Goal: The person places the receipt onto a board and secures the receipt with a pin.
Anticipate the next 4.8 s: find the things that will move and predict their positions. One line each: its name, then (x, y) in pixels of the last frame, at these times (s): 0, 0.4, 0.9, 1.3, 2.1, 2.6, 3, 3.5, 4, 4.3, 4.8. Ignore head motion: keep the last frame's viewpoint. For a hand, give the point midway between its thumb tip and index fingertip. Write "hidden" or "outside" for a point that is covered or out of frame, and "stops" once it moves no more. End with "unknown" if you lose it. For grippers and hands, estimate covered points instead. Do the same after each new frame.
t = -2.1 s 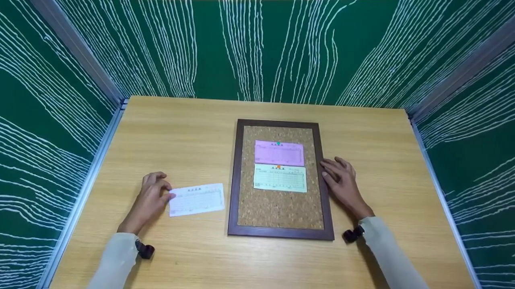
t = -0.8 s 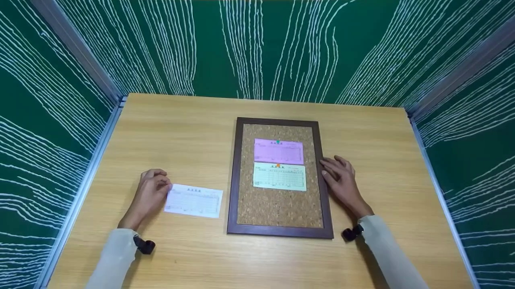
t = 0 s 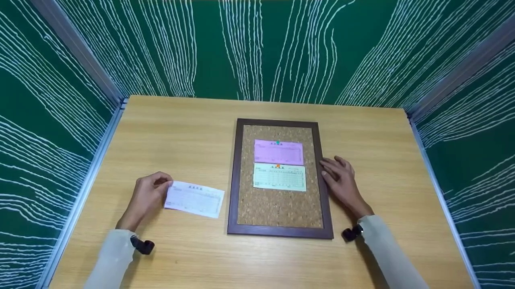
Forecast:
white paper receipt: (195, 199) (195, 198) (195, 194) (196, 192) (198, 188) (202, 183) (208, 183) (223, 181) (232, 180) (238, 179) (248, 178)
left hand: (182, 180) (181, 179) (181, 177) (181, 175) (182, 172) (186, 168) (192, 167) (207, 165) (218, 164) (224, 163) (233, 161)
right hand: (332, 165) (332, 165) (332, 165) (332, 165) (330, 167) (326, 172) (319, 175) (308, 180) (302, 182) (298, 184) (292, 186)

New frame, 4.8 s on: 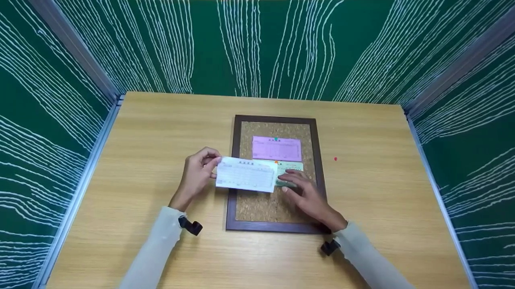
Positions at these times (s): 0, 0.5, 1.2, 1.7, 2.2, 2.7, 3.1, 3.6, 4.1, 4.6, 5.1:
white paper receipt: (246, 174) (251, 176) (258, 176) (261, 176) (267, 182) (274, 186) (276, 191) (277, 195) (278, 198) stops
left hand: (231, 157) (237, 158) (244, 159) (248, 159) (251, 164) (257, 169) (260, 174) (262, 178) (263, 181) stops
right hand: (290, 181) (290, 184) (297, 181) (297, 184) (305, 185) (312, 188) (314, 191) (315, 196) (315, 200) stops

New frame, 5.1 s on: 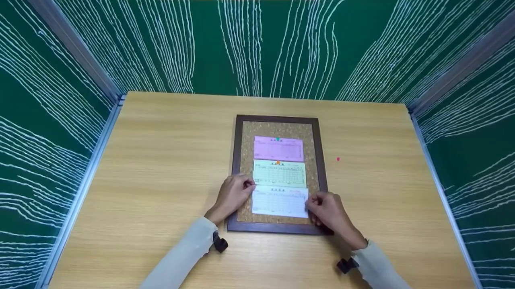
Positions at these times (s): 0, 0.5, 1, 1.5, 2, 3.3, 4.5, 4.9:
left hand: (265, 185) (266, 185) (265, 185) (265, 185) (266, 185) (265, 192) (266, 196) (266, 196)
right hand: (318, 204) (319, 204) (317, 199) (325, 183) (338, 170) (345, 161) (350, 156) (349, 155)

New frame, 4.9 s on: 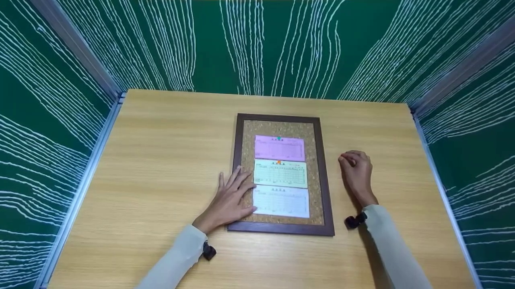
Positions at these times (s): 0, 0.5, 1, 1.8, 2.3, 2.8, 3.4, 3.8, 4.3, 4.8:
red push pin: (340, 159) (338, 161) (338, 163) (325, 170) (315, 175) (304, 180) (292, 186) (286, 188) (282, 189) (281, 189)
right hand: (351, 155) (350, 158) (349, 161) (336, 168) (325, 173) (313, 179) (301, 185) (296, 187) (292, 187) (292, 187)

